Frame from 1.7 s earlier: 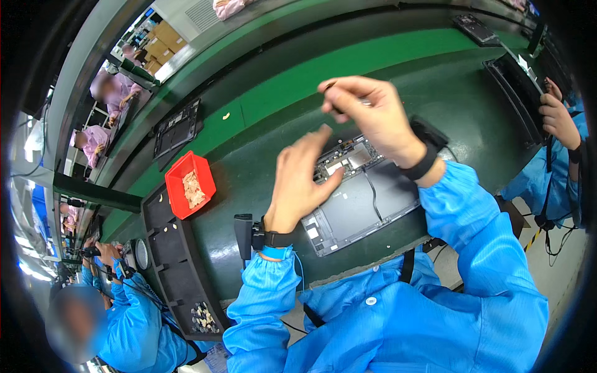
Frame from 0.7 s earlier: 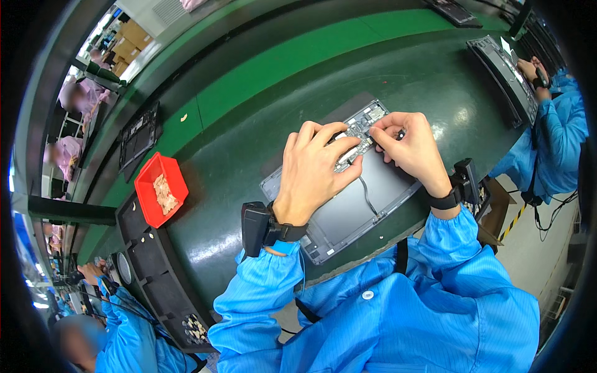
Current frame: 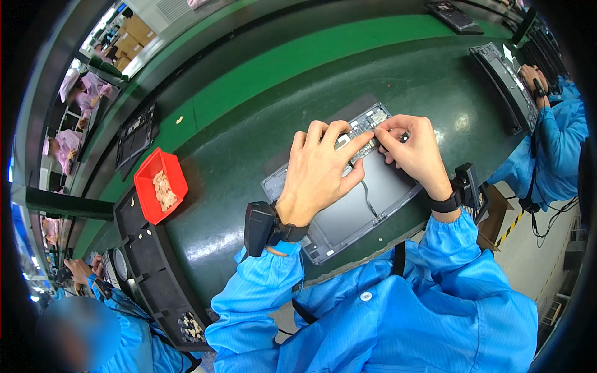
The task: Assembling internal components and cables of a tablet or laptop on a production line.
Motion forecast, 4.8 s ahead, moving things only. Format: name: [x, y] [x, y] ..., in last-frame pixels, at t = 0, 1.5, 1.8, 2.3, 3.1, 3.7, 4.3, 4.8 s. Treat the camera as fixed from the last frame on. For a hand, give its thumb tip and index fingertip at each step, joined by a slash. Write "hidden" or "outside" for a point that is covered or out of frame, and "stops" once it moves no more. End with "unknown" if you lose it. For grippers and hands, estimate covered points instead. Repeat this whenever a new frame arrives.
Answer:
open gray tablet chassis: [342, 185] [342, 185] [342, 184] [344, 183] [352, 185] [365, 176] [370, 175] [372, 171]
small black flex cable: [390, 135] [389, 136] [389, 135] [388, 136] [385, 136] [395, 141] stops
left hand: [357, 161]/[365, 140] [356, 163]/[363, 142] [356, 163]/[364, 141] [357, 163]/[364, 142] [353, 162]/[364, 139] [392, 151]/[393, 143] [396, 151]/[398, 142] [398, 149]/[398, 139]
right hand: [380, 131]/[379, 135] [378, 133]/[379, 136] [377, 133]/[379, 137] [377, 133]/[376, 136] [390, 126]/[387, 124] [428, 114]/[418, 115] [422, 117]/[412, 121] [423, 119]/[412, 122]

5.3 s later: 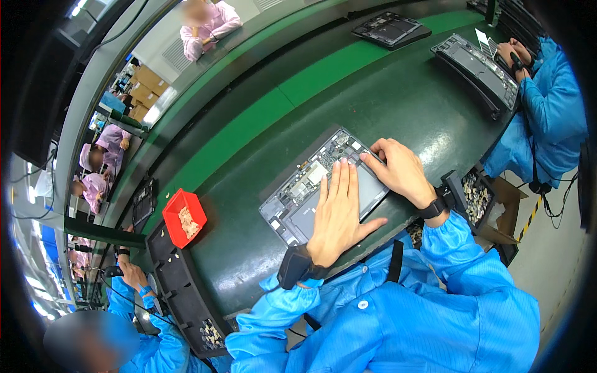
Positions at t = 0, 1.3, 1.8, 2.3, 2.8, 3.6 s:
open gray tablet chassis: [324, 193] [253, 115] [170, 144] stops
left hand: [383, 212]/[351, 163] [333, 172]/[312, 141] [332, 180]/[313, 153] [328, 178]/[307, 151] unknown
right hand: [366, 154]/[376, 151] [299, 71]/[302, 88] [280, 165]/[279, 161] [290, 351]/[242, 334] [277, 287]/[235, 257] [346, 76]/[323, 59]

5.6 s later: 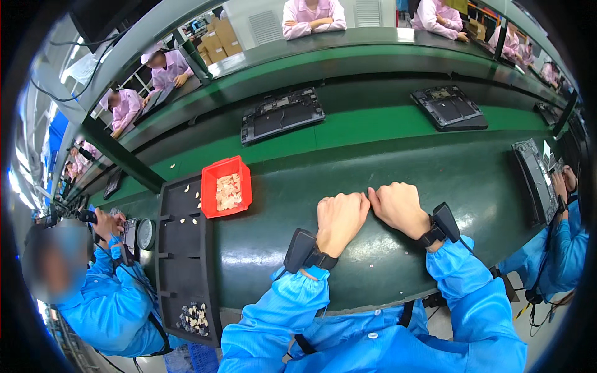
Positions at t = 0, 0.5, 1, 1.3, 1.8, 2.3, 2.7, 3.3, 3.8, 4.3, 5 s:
left hand: [364, 197]/[355, 208] [359, 199]/[349, 212] [359, 198]/[349, 210] [369, 193]/[358, 207] [359, 194]/[347, 210] [350, 177]/[339, 194] unknown
right hand: [371, 191]/[386, 203] [371, 190]/[385, 203] [372, 189]/[386, 203] [373, 189]/[385, 204] [371, 185]/[384, 200] [371, 186]/[384, 200] [376, 174]/[387, 190] [375, 169]/[387, 183] [383, 155]/[390, 172] [388, 172]/[395, 188] [391, 169]/[399, 184]

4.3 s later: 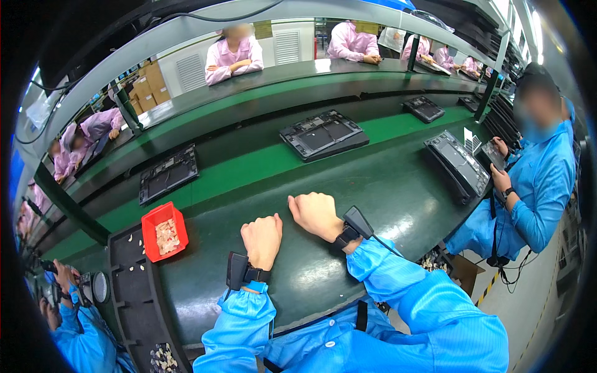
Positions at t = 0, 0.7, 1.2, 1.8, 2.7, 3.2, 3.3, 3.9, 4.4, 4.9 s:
open gray tablet chassis: [323, 134] [323, 134] [323, 134] [323, 134] [323, 134] [293, 138] [290, 141] [303, 197] stops
small black flex cable: hidden hidden hidden hidden hidden hidden hidden hidden [157, 352] [218, 229]
left hand: [277, 215]/[270, 230] [292, 208]/[285, 225] [291, 215]/[283, 231] [291, 216]/[285, 232] [288, 204]/[283, 220] [286, 210]/[281, 226] [285, 211]/[283, 227] [276, 271]/[267, 282] [156, 353]/[150, 353] [202, 239]/[201, 231]
right hand: [290, 198]/[302, 210] [294, 194]/[306, 206] [297, 165]/[312, 180] [305, 197]/[317, 207] [298, 206]/[310, 212] [327, 132]/[344, 133] [323, 134]/[340, 134] [385, 164]/[389, 177] [377, 171]/[388, 181] [278, 251]/[264, 246]

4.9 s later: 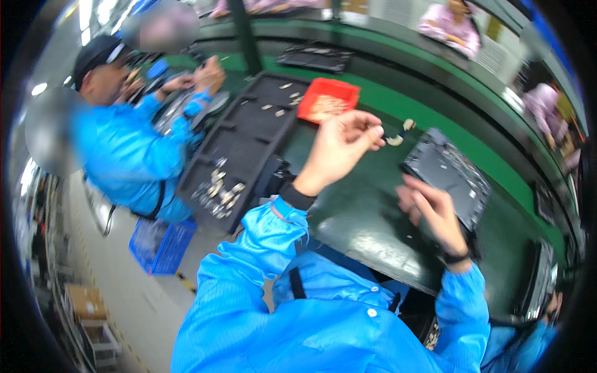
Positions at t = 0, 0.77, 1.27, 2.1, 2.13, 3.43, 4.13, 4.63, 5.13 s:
small black flex cable: [396, 136] [420, 179] [422, 182] [405, 176] [404, 174] [400, 168] [408, 164] [426, 165] [480, 190]
left hand: [378, 131]/[379, 126] [425, 175]/[429, 167] [386, 122]/[389, 124] [403, 166]/[407, 166] [398, 155]/[401, 155] [319, 251]/[332, 248] [401, 154]/[392, 159] [425, 167]/[428, 162] [456, 173]/[456, 153]
right hand: [413, 193]/[403, 181] [424, 180]/[421, 174] [425, 180]/[420, 170] [404, 186]/[399, 174] [405, 186]/[400, 174] [406, 180]/[401, 169] [411, 176]/[411, 166] [430, 167]/[426, 159] [488, 184]/[483, 175]

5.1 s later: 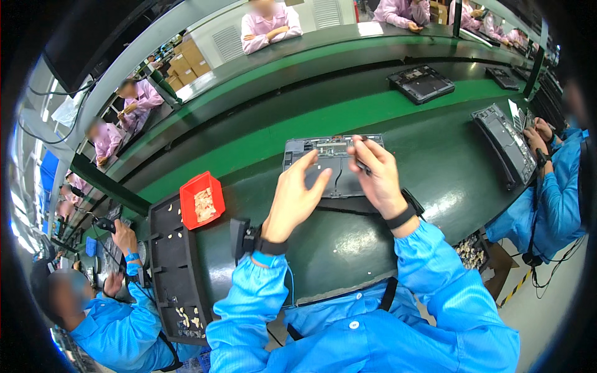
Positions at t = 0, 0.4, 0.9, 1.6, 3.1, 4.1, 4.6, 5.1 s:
open gray tablet chassis: [333, 166] [336, 173] [338, 260] [336, 261] [336, 262] [340, 261] [343, 257] [343, 257]
small black flex cable: [358, 159] [404, 229] [389, 234] [368, 226] [365, 227] [380, 230] [385, 231] [386, 230]
left hand: [325, 168]/[315, 150] [348, 159]/[335, 145] [350, 238]/[355, 222] [350, 239]/[353, 228] [350, 241]/[356, 229] [381, 239]/[382, 229] [377, 242]/[381, 234] [381, 243]/[384, 235]
right hand: [360, 148]/[350, 145] [403, 226]/[398, 222] [379, 229]/[379, 230] [370, 222]/[371, 225] [368, 224]/[370, 229] [401, 202]/[395, 202] [409, 205]/[404, 202] [405, 207]/[400, 205]

